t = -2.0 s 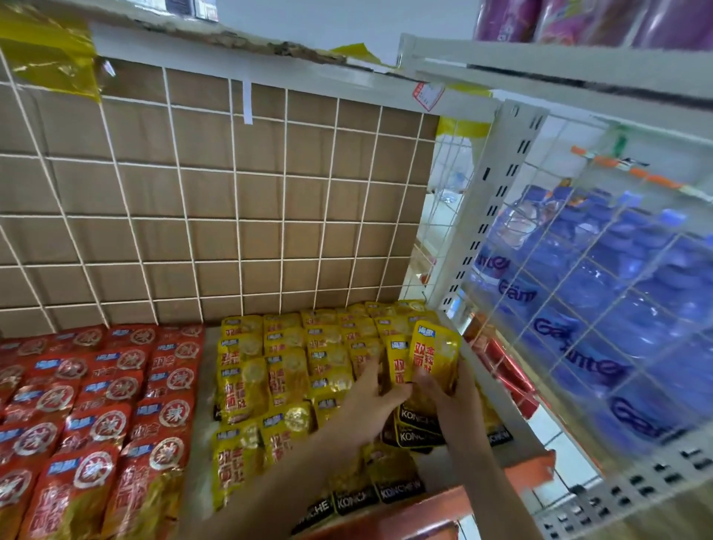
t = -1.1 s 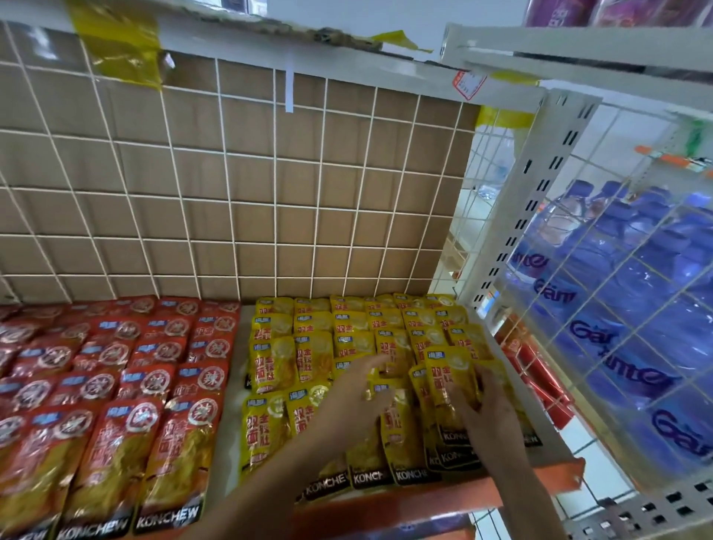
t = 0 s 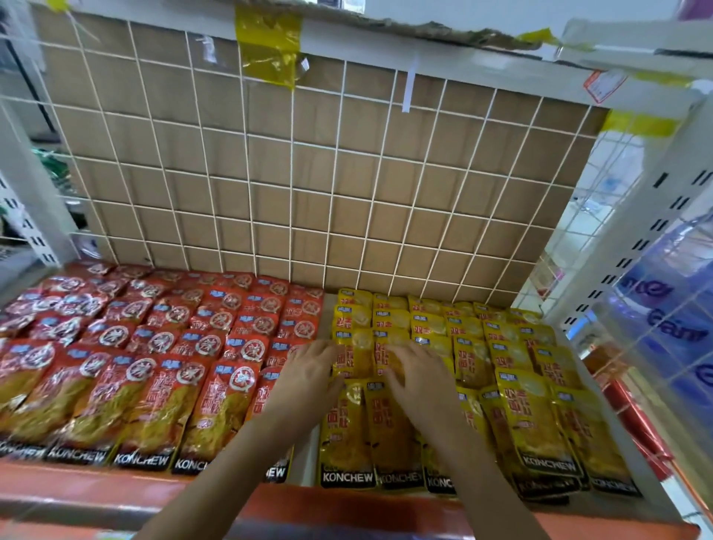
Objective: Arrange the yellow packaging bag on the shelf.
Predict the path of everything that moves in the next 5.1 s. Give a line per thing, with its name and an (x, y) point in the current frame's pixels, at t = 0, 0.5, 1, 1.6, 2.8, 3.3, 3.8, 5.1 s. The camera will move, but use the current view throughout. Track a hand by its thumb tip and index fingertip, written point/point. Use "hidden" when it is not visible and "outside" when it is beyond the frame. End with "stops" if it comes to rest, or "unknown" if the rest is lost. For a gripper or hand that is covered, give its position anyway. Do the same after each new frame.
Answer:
yellow KONCHEW snack packet: (346, 436) (346, 436) (346, 436) (346, 436) (348, 400) stops
left hand: (345, 367)/(348, 335) (359, 360)/(357, 328) (355, 359)/(358, 324) (354, 355)/(357, 339) (367, 377)/(355, 331) (376, 429)/(367, 371) (367, 402)/(357, 388) (357, 370)/(338, 326)
right hand: (383, 357)/(384, 333) (366, 327)/(366, 327) (370, 324)/(364, 328) (376, 324)/(378, 322) (375, 383)/(378, 365) (373, 347)/(373, 320) (370, 355)/(358, 316) (352, 349)/(363, 339)

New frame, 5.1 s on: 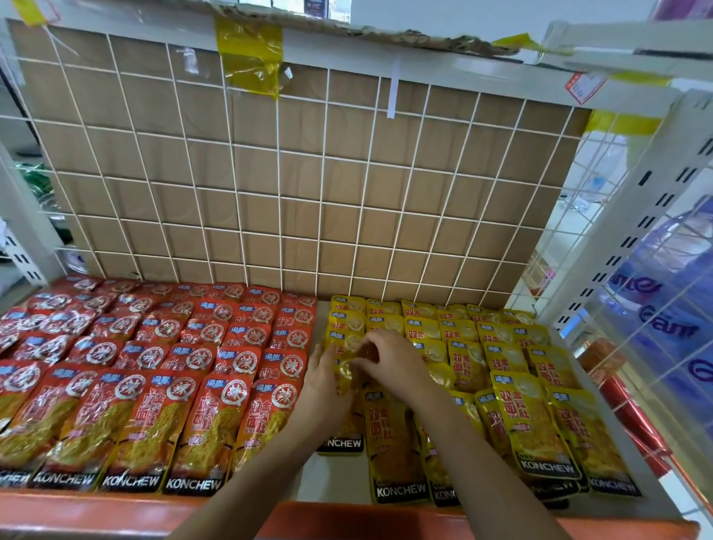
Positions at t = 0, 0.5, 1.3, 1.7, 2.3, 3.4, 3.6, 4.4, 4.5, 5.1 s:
yellow KONCHEW snack packet: (345, 410) (347, 407) (340, 370) stops
yellow KONCHEW snack packet: (394, 445) (394, 445) (394, 445) (386, 435) (338, 445) (339, 461) (341, 463) (348, 471) stops
left hand: (351, 378)/(331, 334) (348, 383)/(329, 334) (361, 398)/(352, 341) (349, 381)/(347, 338) (337, 398)/(331, 355) (366, 461)/(354, 417) (367, 462)/(353, 425) (372, 412)/(364, 357) (374, 407)/(367, 353) (377, 405)/(370, 358)
right hand: (346, 357)/(357, 346) (357, 349)/(363, 355) (374, 401)/(375, 378) (369, 373)/(372, 374) (377, 365)/(373, 362) (355, 375)/(335, 344) (354, 376)/(334, 347) (363, 347)/(353, 323) (362, 341)/(354, 324) (359, 325)/(359, 332)

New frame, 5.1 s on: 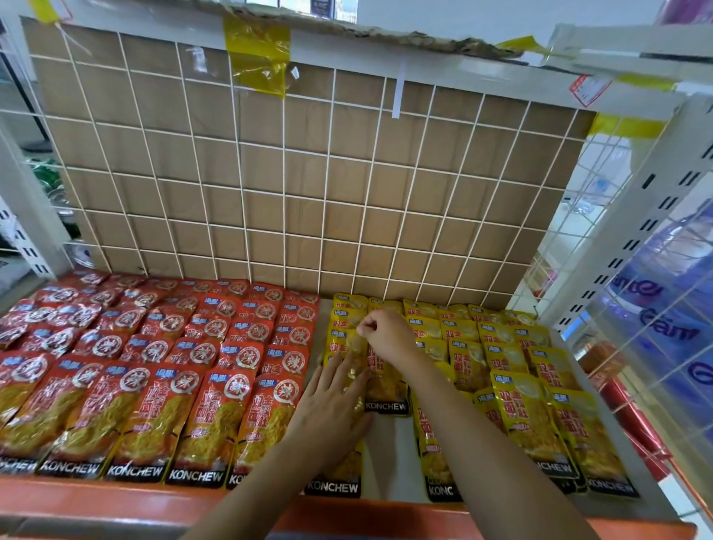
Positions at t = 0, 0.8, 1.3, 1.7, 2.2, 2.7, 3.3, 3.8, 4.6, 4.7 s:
yellow KONCHEW snack packet: (436, 451) (436, 451) (427, 430) (388, 398) (394, 403) (395, 406) stops
left hand: (377, 402)/(371, 355) (422, 403)/(420, 362) (400, 379)/(413, 359) (367, 352)/(374, 334) (409, 443)/(401, 363) (411, 418)/(390, 397) (409, 444)/(410, 369) (414, 449)/(415, 370) (415, 417)/(397, 383) (423, 424)/(415, 363)
right hand: (361, 323)/(360, 330) (436, 367)/(434, 345) (438, 378)/(435, 352) (427, 373)/(426, 345) (413, 379)/(407, 348) (411, 347)/(405, 329) (393, 333)/(395, 331) (393, 333)/(394, 331) (511, 376)/(528, 357) (514, 385)/(526, 367)

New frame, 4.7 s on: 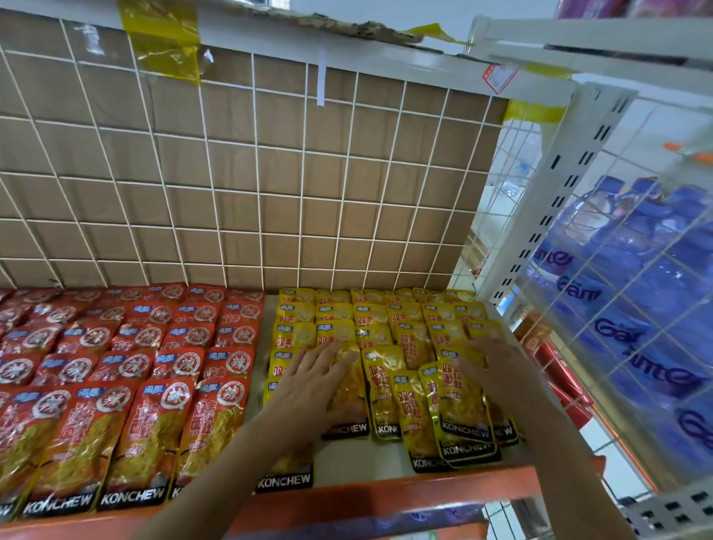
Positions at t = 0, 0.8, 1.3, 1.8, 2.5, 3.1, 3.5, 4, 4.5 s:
yellow KONCHEW snack packet: (461, 392) (449, 389) (370, 407) (348, 426) (355, 426) (346, 429) stops
left hand: (369, 406)/(362, 349) (358, 372)/(342, 315) (332, 348)/(327, 318) (349, 431)/(332, 370) (380, 441)/(369, 390) (328, 420)/(308, 351) (322, 423)/(307, 354) (344, 415)/(330, 387) (351, 426)/(338, 399)
right hand: (454, 357)/(465, 340) (451, 341)/(451, 346) (368, 356)/(366, 355) (337, 370)/(341, 366) (375, 363)/(370, 339) (337, 382)/(343, 336) (335, 386)/(341, 340) (349, 345)/(349, 337) (343, 339)/(351, 347)

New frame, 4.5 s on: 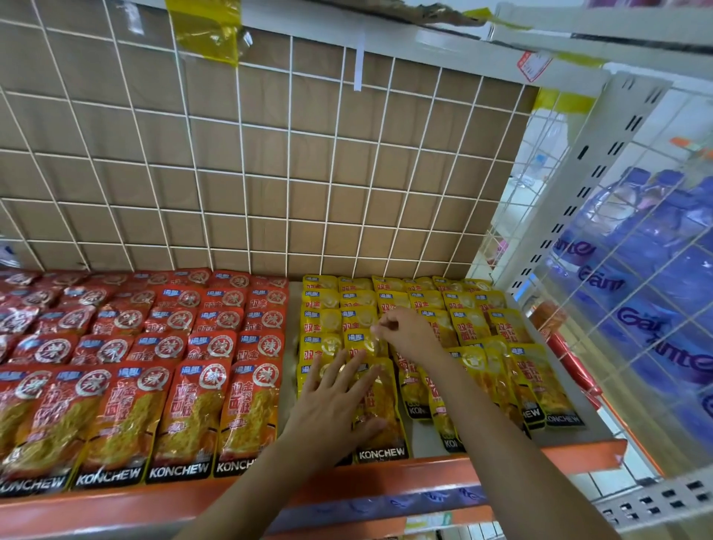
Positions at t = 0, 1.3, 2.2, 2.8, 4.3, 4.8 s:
left hand: (383, 407)/(366, 382) (392, 403)/(375, 373) (405, 369)/(400, 336) (403, 329)/(389, 308) (388, 297)/(388, 293) (408, 356)/(377, 332)
right hand: (369, 324)/(377, 332) (365, 308)/(358, 306) (431, 351)/(434, 325) (437, 380)/(425, 340) (426, 330)/(419, 318) (412, 327)/(414, 331)

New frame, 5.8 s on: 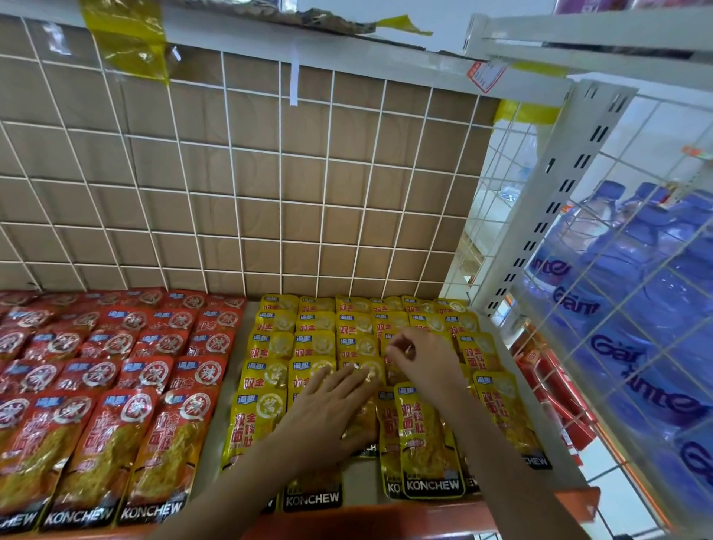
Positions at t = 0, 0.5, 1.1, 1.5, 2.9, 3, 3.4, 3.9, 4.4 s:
yellow KONCHEW snack packet: (428, 440) (427, 440) (407, 431) (341, 420) (366, 443) (368, 445) stops
left hand: (375, 433)/(373, 392) (373, 440)/(367, 403) (378, 398)/(379, 350) (339, 397)/(333, 345) (374, 433)/(345, 384) (379, 424)/(346, 390) (371, 453)/(370, 403) (373, 456)/(376, 399) (375, 460)/(374, 408)
right hand: (384, 343)/(386, 344) (399, 407)/(407, 374) (397, 365)/(400, 374) (387, 394)/(403, 362) (386, 406)/(390, 368) (384, 405)/(391, 369) (391, 392)/(390, 364) (370, 356)/(364, 344) (366, 356)/(368, 358)

